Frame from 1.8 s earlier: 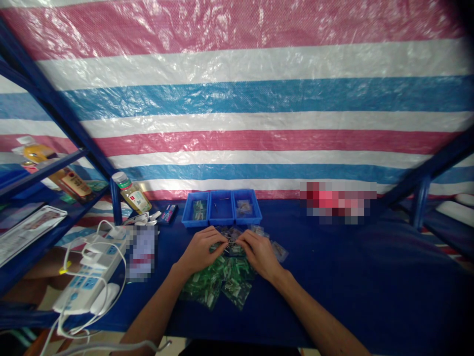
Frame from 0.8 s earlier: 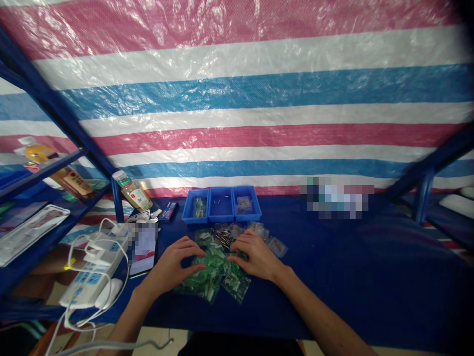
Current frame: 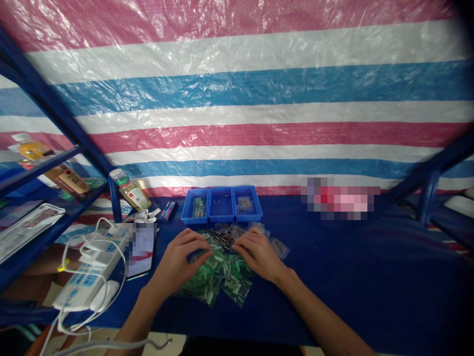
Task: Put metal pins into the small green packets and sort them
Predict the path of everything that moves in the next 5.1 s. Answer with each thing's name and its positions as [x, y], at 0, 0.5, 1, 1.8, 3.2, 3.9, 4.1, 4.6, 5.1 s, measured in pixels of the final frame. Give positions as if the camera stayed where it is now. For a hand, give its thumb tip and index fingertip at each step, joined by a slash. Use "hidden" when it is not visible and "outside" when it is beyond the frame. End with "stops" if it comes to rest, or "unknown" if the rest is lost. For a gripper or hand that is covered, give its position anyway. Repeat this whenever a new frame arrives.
small green packet: hidden [235, 235] [228, 244] [230, 242] stops
left hand: [212, 252]/[211, 253] [231, 237]/[229, 235] [232, 248]/[231, 243] [232, 248]/[223, 248] [229, 244]/[230, 242] [228, 244]/[229, 243] [230, 245]/[231, 241] [227, 244]/[229, 244] [231, 248]/[233, 241]
right hand: [234, 248]/[235, 252] [234, 243]/[237, 249] [236, 242]/[238, 249] [237, 244]/[233, 245] [237, 242]/[235, 238] [237, 242]/[238, 243] [238, 241]/[241, 245] [236, 243]/[236, 243] [238, 240]/[242, 248]

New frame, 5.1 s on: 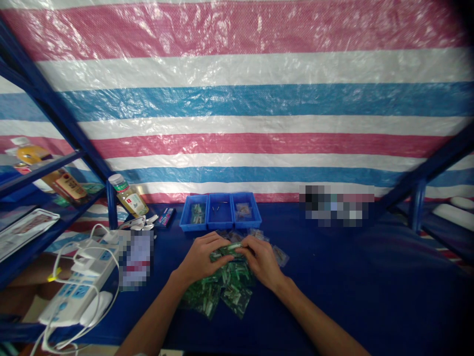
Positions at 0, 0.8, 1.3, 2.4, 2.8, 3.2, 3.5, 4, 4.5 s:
left hand: [231, 256]/[233, 248] [227, 249]/[229, 251] [229, 252]/[229, 250] [231, 255]/[230, 256] [231, 254]/[231, 254] [232, 256]/[230, 257] [228, 250]/[229, 246] [221, 243]/[229, 239] [227, 249]/[232, 244]
right hand: [238, 248]/[242, 255] [234, 252]/[235, 255] [236, 250]/[242, 256] [234, 252]/[236, 257] [235, 252]/[234, 250] [239, 249]/[237, 255] [240, 247]/[236, 243] stops

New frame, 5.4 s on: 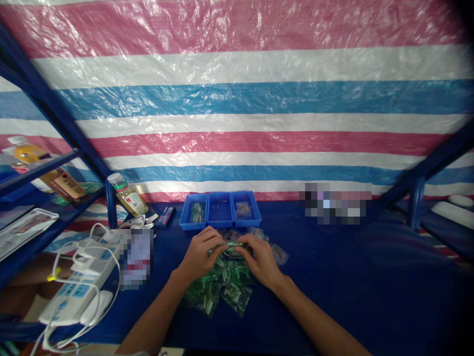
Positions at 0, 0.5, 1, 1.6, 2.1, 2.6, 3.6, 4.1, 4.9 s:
right hand: [236, 248]/[236, 245] [237, 248]/[237, 249] [244, 246]/[234, 242] [236, 249]/[234, 243] [238, 247]/[239, 240] [240, 247]/[241, 244] [237, 249]/[234, 244] [242, 244]/[244, 244] [240, 241]/[242, 252]

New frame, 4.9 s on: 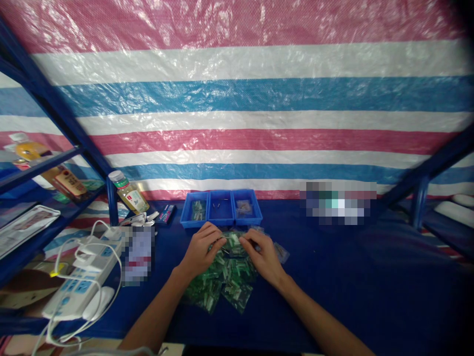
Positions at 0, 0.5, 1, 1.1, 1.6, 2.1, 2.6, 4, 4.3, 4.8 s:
small green packet: [233, 241] [230, 239] [198, 201] [197, 202] [199, 206] stops
left hand: [225, 241]/[224, 247] [223, 236]/[219, 244] [196, 197]/[195, 192] [199, 193]/[196, 187] [223, 242]/[222, 241] [232, 256]/[229, 253] [232, 253]/[228, 251] [227, 246]/[226, 247] stops
right hand: [241, 239]/[243, 250] [241, 239]/[238, 236] [238, 246]/[230, 247] [239, 245]/[231, 246] [237, 244]/[235, 246] [233, 251]/[231, 253] [235, 249]/[231, 251] [234, 250]/[230, 249] [232, 250]/[229, 246] [234, 247]/[234, 250]

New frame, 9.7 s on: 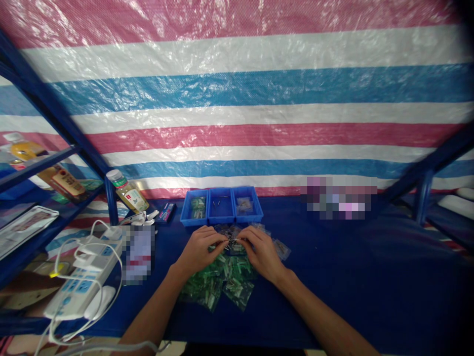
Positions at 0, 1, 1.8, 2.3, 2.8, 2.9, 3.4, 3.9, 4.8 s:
metal pin: [233, 239] [232, 240] [232, 242] [232, 239] [214, 211] [218, 207] [218, 205] hidden hidden
left hand: [227, 244]/[227, 244] [227, 244]/[227, 245] [229, 247]/[230, 246] [226, 243]/[228, 242] [210, 217]/[210, 216] [211, 213]/[209, 204] [219, 233]/[223, 231] [224, 236]/[228, 233] [232, 245]/[233, 244]

